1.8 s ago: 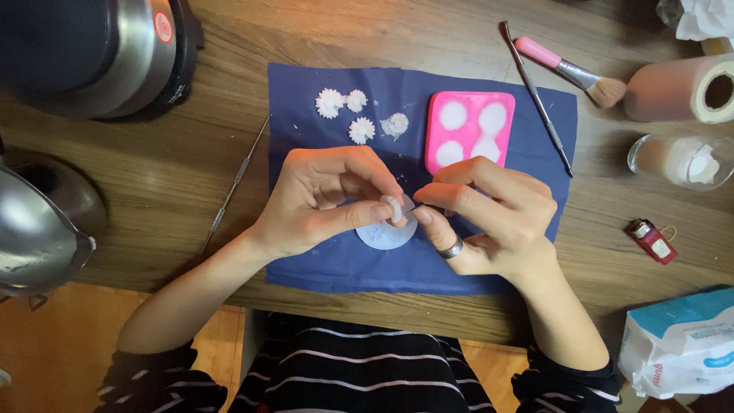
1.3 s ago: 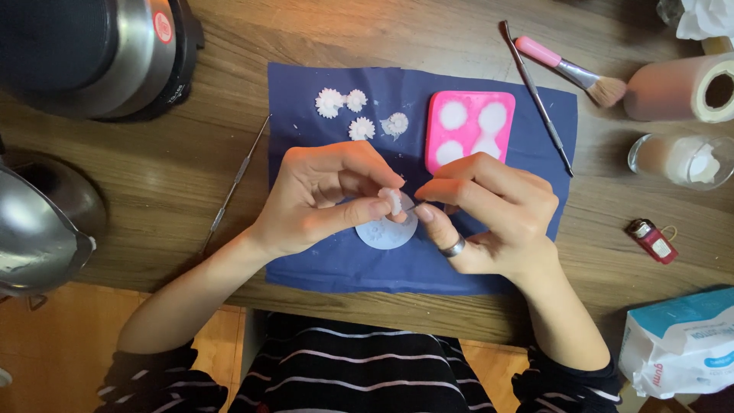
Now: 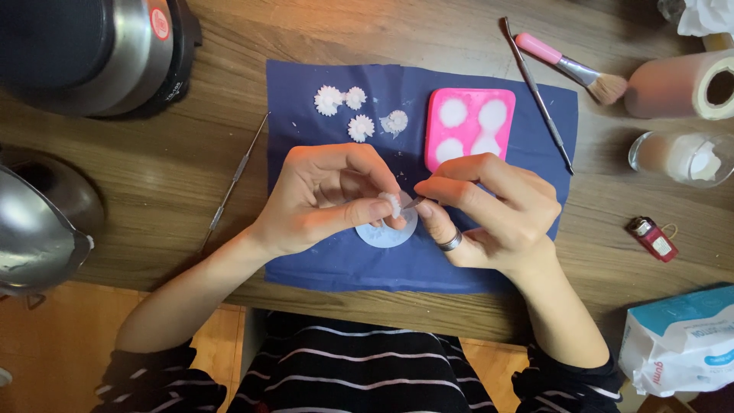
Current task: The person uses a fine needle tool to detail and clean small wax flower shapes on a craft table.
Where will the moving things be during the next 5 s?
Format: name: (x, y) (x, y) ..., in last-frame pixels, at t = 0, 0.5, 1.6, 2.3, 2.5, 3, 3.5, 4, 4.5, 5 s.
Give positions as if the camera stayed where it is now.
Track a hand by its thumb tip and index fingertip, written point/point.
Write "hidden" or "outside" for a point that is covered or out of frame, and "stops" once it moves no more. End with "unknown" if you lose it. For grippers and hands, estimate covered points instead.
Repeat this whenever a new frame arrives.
right hand: (426, 199)/(424, 190) (426, 198)/(425, 190) (422, 199)/(420, 197) (423, 194)/(419, 188) (422, 193)/(420, 189) (422, 196)/(418, 189) (421, 196)/(419, 190) (421, 195)/(417, 192) (415, 206)/(420, 211) (421, 199)/(420, 194)

